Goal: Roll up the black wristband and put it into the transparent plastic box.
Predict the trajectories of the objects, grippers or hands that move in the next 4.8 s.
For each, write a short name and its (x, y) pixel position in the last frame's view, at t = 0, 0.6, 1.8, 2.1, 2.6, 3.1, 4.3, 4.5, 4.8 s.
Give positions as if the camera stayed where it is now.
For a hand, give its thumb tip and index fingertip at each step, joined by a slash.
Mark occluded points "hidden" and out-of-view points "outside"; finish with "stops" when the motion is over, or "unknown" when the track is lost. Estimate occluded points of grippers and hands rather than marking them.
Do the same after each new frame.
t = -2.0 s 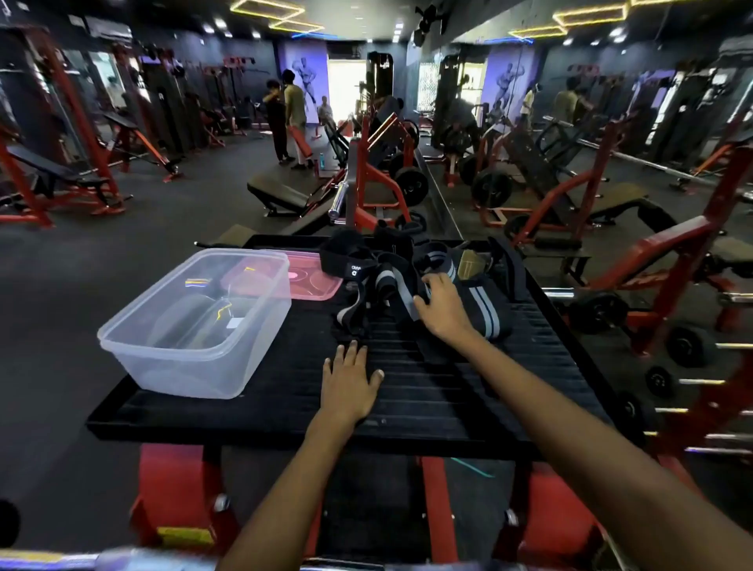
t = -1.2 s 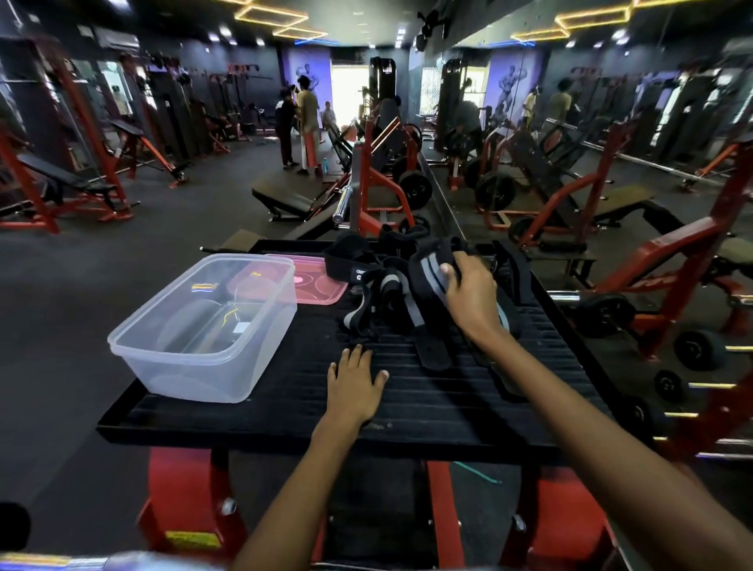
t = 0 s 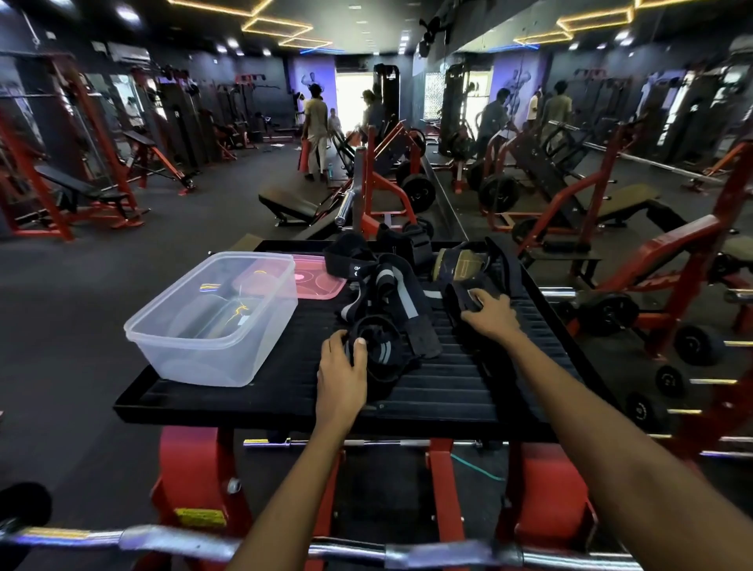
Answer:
black wristband with two grey stripes: (379, 346) (380, 347) hidden hidden (394, 374) (396, 361) (407, 360) (373, 353) (342, 349)
black wristband with two grey stripes: (473, 303) (473, 342) (496, 336) (523, 359) (519, 368) (504, 363) stops
black strap with one grey stripe: (404, 294) (404, 294) (404, 294) (404, 294) (404, 294) (402, 297) (387, 296) stops
left hand: (357, 338)/(346, 331) (359, 339)/(350, 333) (433, 277)/(430, 277) (464, 272)/(461, 267) (407, 335)/(384, 334) (414, 365)/(382, 338) (397, 351)/(373, 333) (353, 331)/(348, 332) (317, 326)/(341, 330)
right hand: (460, 315)/(471, 294) (467, 358)/(483, 343) (484, 349)/(502, 314) (492, 353)/(534, 330) (504, 373)/(498, 338) (404, 337)/(415, 333) (433, 371)/(448, 319) (424, 369)/(419, 336) (407, 333)/(405, 322)

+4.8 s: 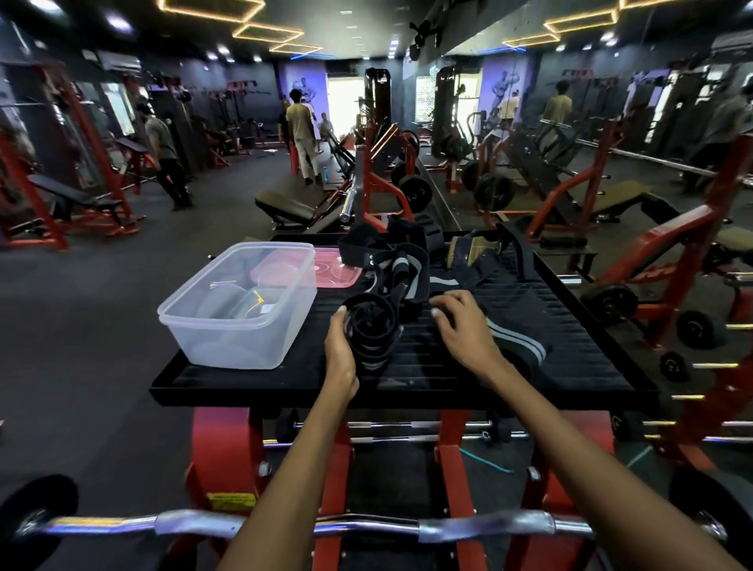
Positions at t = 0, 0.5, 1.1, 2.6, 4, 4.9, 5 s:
black wristband with two grey stripes: (372, 327) (389, 338) (391, 342) (376, 314) (400, 315) (396, 307) (395, 306)
black strap with one grey stripe: (413, 273) (413, 273) (417, 265) (434, 269) stops
left hand: (348, 305)/(370, 310) (363, 319)/(395, 329) (363, 320)/(392, 335) (347, 321)/(372, 327) (395, 294)/(384, 271) (388, 288)/(384, 275) (386, 291)/(382, 277)
right hand: (435, 310)/(431, 301) (424, 296)/(410, 306) (455, 228)/(445, 247) (394, 335)/(409, 310) (401, 294)/(403, 275) (404, 283)/(402, 275) (399, 286)/(401, 275)

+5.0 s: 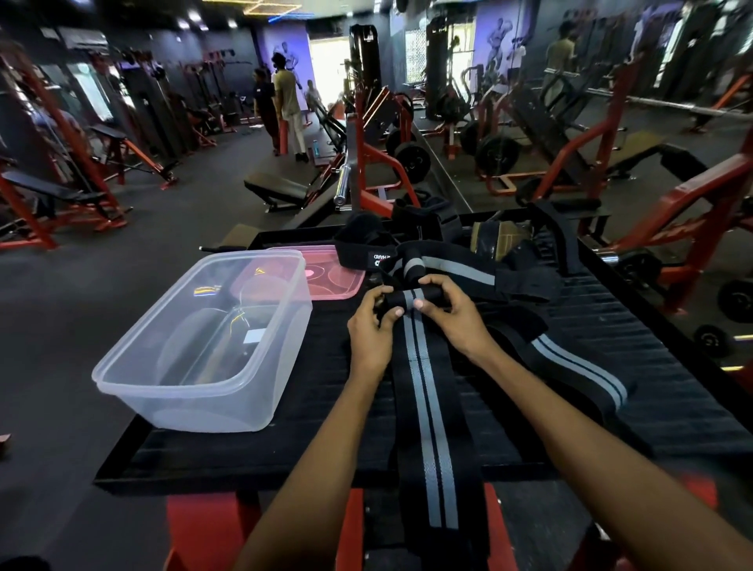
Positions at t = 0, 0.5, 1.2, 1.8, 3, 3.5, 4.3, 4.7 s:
black wristband with two grey stripes: (413, 327) (414, 324) (411, 325) (408, 324) (407, 322) (404, 330) (412, 367) (413, 364)
left hand: (399, 309)/(393, 290) (394, 311)/(394, 290) (395, 301)/(392, 293) (395, 307)/(391, 292) (393, 303)/(386, 293) (386, 310)/(382, 304) (394, 354)/(381, 341) (394, 350)/(385, 341)
right hand: (416, 301)/(417, 287) (415, 309)/(416, 291) (413, 306)/(411, 291) (414, 298)/(411, 292) (414, 302)/(414, 288) (413, 307)/(411, 297) (424, 346)/(419, 335) (428, 341)/(421, 333)

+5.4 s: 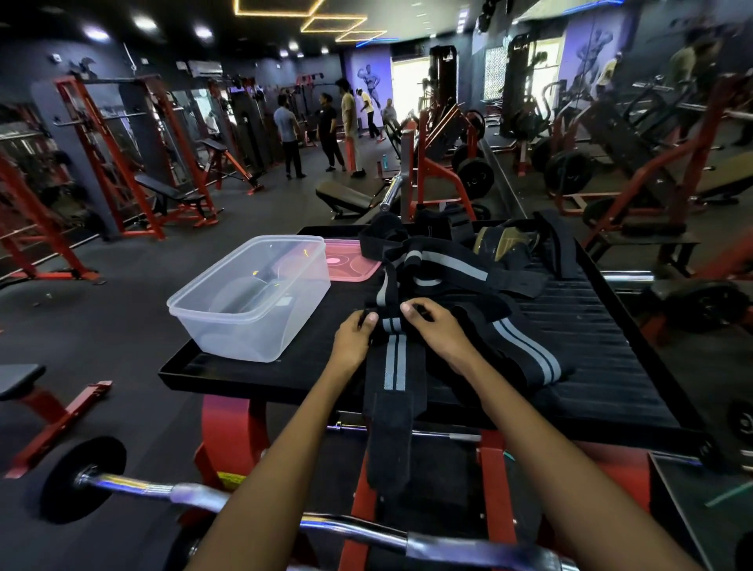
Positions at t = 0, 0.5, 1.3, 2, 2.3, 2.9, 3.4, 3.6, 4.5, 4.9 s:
black wristband with two grey stripes: (392, 331) (390, 328) (388, 323) (385, 321) (382, 322) (382, 317) (395, 310) (395, 311) (383, 325) (335, 322)
left hand: (374, 315)/(380, 320) (373, 314)/(376, 316) (373, 310)/(380, 315) (368, 311)/(378, 313) (365, 314)/(381, 313) (367, 313)/(367, 300) (391, 321)/(389, 297) (392, 324)/(390, 296) (340, 334)/(331, 315) (319, 351)/(311, 341)
right hand: (403, 308)/(402, 306) (403, 312)/(403, 307) (404, 311)/(403, 302) (403, 313)/(401, 301) (402, 316)/(397, 303) (395, 315)/(392, 305) (406, 303)/(408, 295) (406, 303)/(404, 281) (382, 328)/(390, 307) (338, 341)/(346, 299)

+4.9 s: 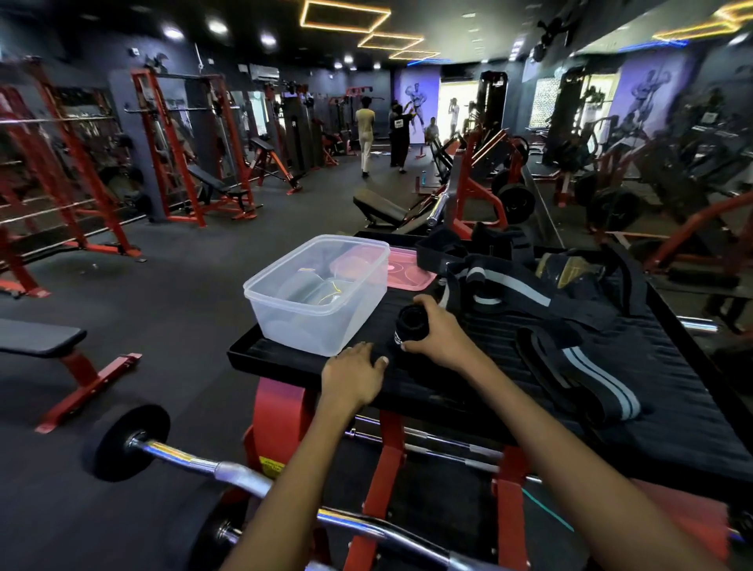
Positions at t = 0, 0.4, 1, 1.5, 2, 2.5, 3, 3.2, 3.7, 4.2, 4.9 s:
black wristband with two grey stripes: (412, 326) (392, 315) stops
black wristband with two grey stripes: (592, 377) (592, 377) (592, 377) (555, 354) (539, 361) (501, 345) (475, 330) (472, 303) (475, 328) (479, 343) (481, 338)
left hand: (381, 353)/(371, 342) (377, 355)/(362, 352) (377, 352)/(365, 354) (478, 341)/(485, 336) (496, 345)/(488, 324) (478, 345)/(493, 325) (440, 322)/(445, 301) (437, 289)/(445, 271) (427, 276)/(427, 259) (453, 308)/(454, 288) (471, 298)/(471, 295)
right hand: (401, 346)/(412, 306) (389, 339)/(404, 309) (397, 348)/(413, 314) (514, 324)/(542, 287) (541, 323)/(542, 313) (516, 320)/(501, 333) (499, 339)/(509, 309) (484, 347)/(493, 307) (494, 336)/(499, 334) (504, 338)/(508, 342) (486, 299)/(485, 293)

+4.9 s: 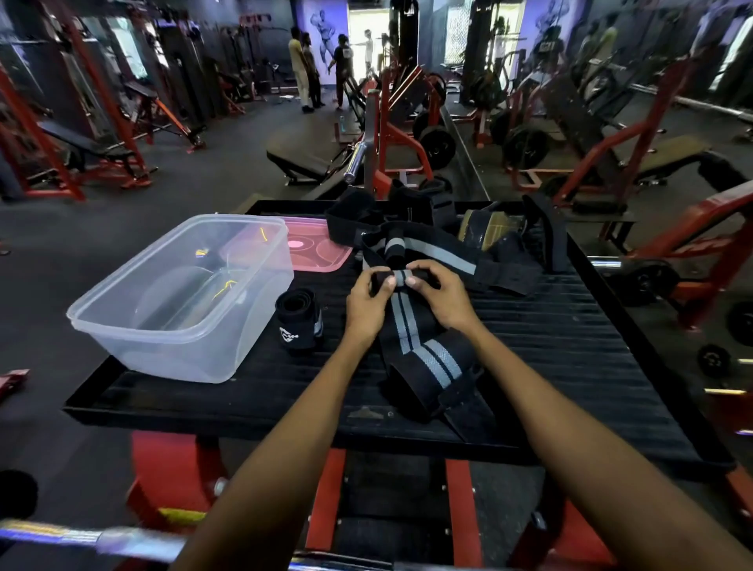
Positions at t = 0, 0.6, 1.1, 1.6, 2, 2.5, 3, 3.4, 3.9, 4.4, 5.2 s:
black wristband with two grey stripes: (407, 323) (404, 325) (405, 319) (405, 317) (405, 313) (409, 313) (406, 310) (409, 310) (410, 310) (406, 305) (406, 298)

